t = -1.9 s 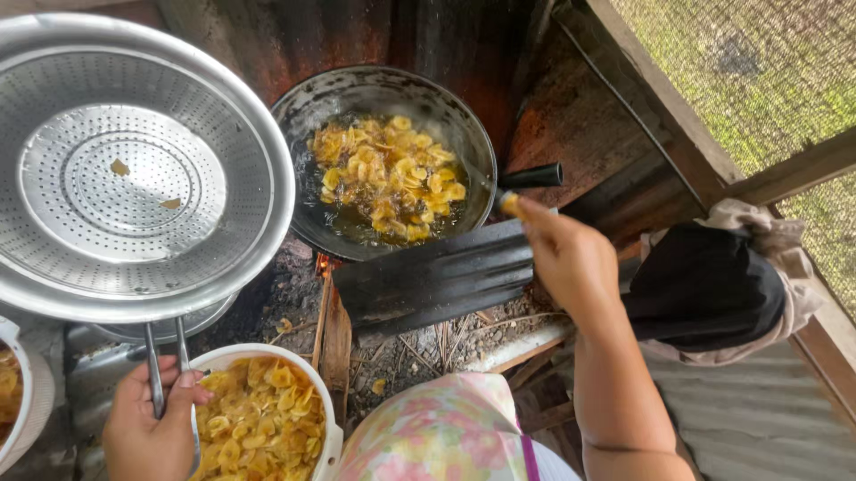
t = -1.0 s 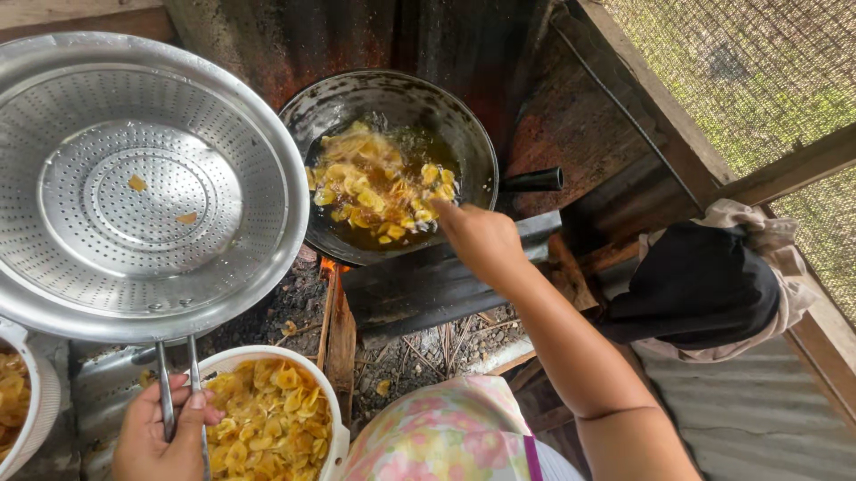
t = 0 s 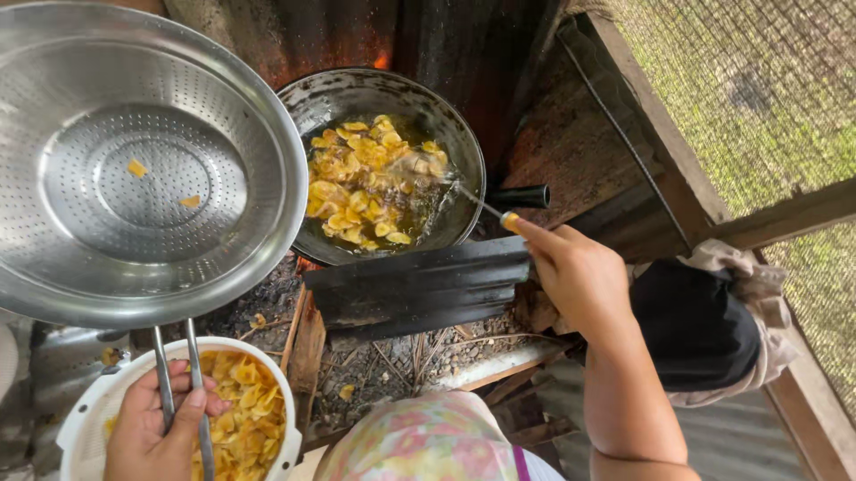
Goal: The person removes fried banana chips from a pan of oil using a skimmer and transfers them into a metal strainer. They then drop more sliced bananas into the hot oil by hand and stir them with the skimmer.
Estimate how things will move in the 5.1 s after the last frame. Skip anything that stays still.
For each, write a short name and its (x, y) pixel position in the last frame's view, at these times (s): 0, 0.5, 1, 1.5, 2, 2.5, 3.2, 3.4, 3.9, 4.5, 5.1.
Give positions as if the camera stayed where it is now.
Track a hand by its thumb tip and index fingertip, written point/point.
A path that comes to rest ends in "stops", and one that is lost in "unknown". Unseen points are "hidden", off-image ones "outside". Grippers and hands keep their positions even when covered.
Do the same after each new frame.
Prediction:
perforated metal strainer: (138, 174) (139, 172) (132, 165) (129, 155) (121, 198) (95, 268) (132, 272) (122, 265) stops
wire skimmer with yellow handle: (448, 180) (418, 194) (398, 176) (401, 228) (429, 216) (391, 213) (447, 203) (417, 202) (429, 207) (408, 205) (380, 177)
batch of fried banana chips: (372, 182) (369, 192) (373, 192) (370, 204) (385, 194) (355, 198) (365, 197) (355, 198) (347, 200) (347, 204) (358, 204)
thin firewood stick: (293, 329) (293, 329) (293, 329) (293, 329) (293, 329) (293, 329) (293, 329) (293, 329) (304, 310) hidden hidden
left hand: (198, 395)/(186, 370) (200, 389)/(187, 363) (181, 382)/(166, 354) (172, 385)/(158, 357) (137, 395)/(132, 372) (136, 379)/(125, 366) (152, 382)/(138, 371) (152, 401)/(117, 388) (305, 331)/(300, 329) (270, 311)/(260, 318) (347, 479)/(355, 425)
right hand: (525, 247)/(509, 220) (470, 259)/(470, 236) (438, 222)/(438, 202) (479, 287)/(455, 254) (511, 286)/(497, 257) (486, 281)/(469, 254) (496, 255)/(501, 236) (474, 275)/(474, 251) (499, 282)/(501, 259) (506, 313)/(510, 279) (465, 243)/(458, 217)

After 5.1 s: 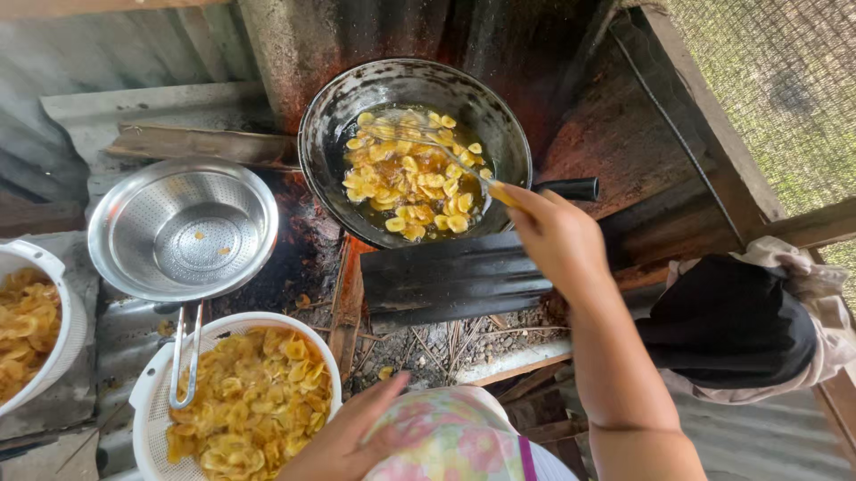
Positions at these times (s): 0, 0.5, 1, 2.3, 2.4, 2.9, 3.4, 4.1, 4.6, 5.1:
perforated metal strainer: (185, 230) (185, 230) (185, 230) (185, 230) (185, 230) (175, 237) (160, 225) (152, 199) (153, 155) (211, 99)
wire skimmer with yellow handle: (435, 147) (444, 134) (477, 178) (454, 203) (462, 210) (460, 140) (432, 143) (483, 171) (509, 108) (458, 134)
batch of fried banana chips: (411, 174) (401, 163) (396, 151) (394, 147) (399, 151) (406, 162) (398, 172) (416, 146) (414, 156) (413, 175)
left hand: (392, 434)/(396, 387) (265, 213)/(256, 193) (274, 161)/(271, 159) (162, 336)/(134, 333) (173, 336)/(144, 328) (208, 322)/(186, 328) (182, 314)/(179, 316) (160, 341)/(172, 341) (173, 333)/(181, 325) (223, 270)/(228, 265)
right hand: (514, 214)/(508, 188) (528, 217)/(529, 192) (557, 272)/(559, 250) (555, 276)/(541, 245) (565, 285)/(555, 257) (510, 180)/(514, 162) (481, 177)/(482, 160) (559, 253)/(557, 229) (538, 181)/(543, 168) (497, 174)/(500, 157)

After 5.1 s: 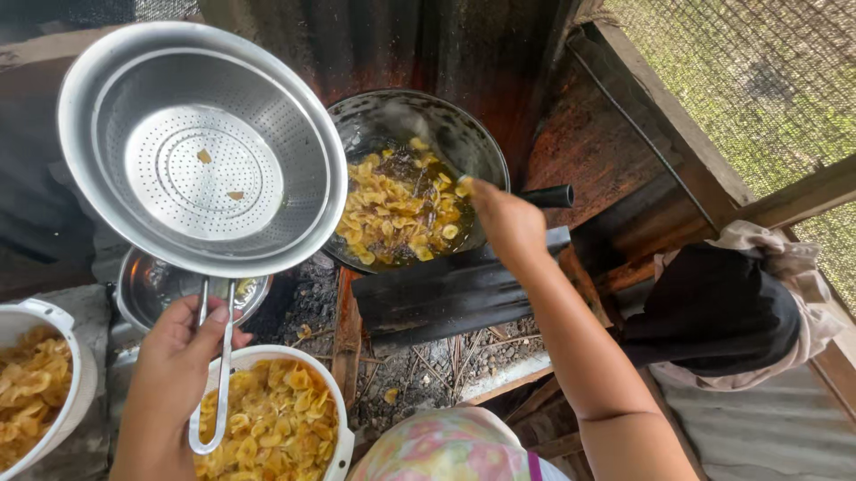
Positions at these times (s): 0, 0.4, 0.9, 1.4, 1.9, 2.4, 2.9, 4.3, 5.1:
perforated metal strainer: (203, 154) (199, 158) (196, 156) (192, 183) (224, 136) (248, 110) (340, 124) (279, 97) (322, 109)
wire skimmer with yellow handle: (435, 163) (459, 156) (442, 204) (462, 215) (391, 198) (444, 168) (429, 178) (447, 183) (457, 99)
batch of fried banana chips: (397, 204) (400, 204) (386, 205) (392, 211) (355, 207) (394, 171) (374, 158) (315, 137) (351, 151)
left hand: (222, 311)/(226, 306) (213, 310)/(218, 304) (206, 314)/(211, 308) (203, 349)/(207, 342) (231, 288)/(229, 283) (247, 247)/(245, 246) (322, 218)/(327, 227) (273, 207)/(275, 210) (306, 213)/(309, 218)
right hand: (475, 197)/(477, 180) (523, 210)/(518, 190) (493, 232)/(492, 226) (536, 247)/(535, 237) (478, 218)/(471, 222) (549, 195)/(533, 198) (477, 231)/(467, 201) (551, 216)/(537, 216) (530, 214)/(532, 183)

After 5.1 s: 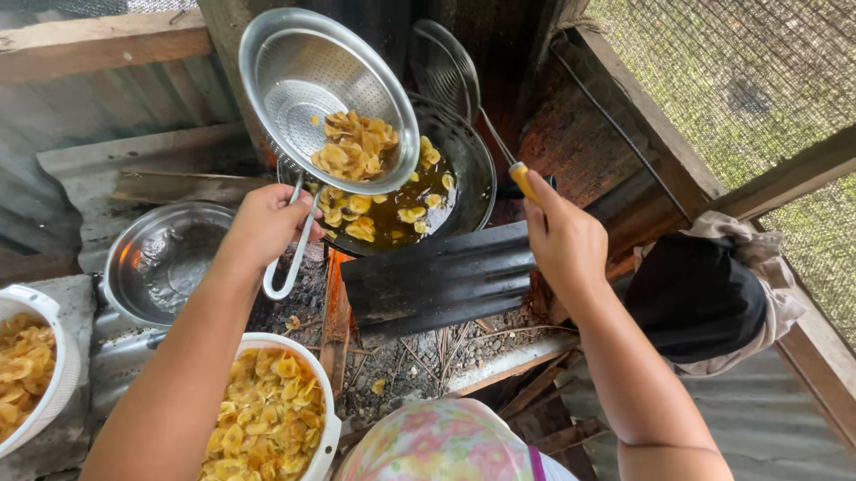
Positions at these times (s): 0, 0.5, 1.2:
perforated metal strainer: (328, 103) (315, 72) (312, 80)
wire skimmer with yellow handle: (461, 91) (415, 181) (483, 146)
batch of fried banana chips: (354, 144) (346, 113) (341, 126)
left hand: (311, 201)/(314, 207) (301, 172)/(306, 179) (299, 184)/(303, 192)
right hand: (528, 201)/(531, 171) (441, 205)/(439, 203) (587, 195)/(576, 191)

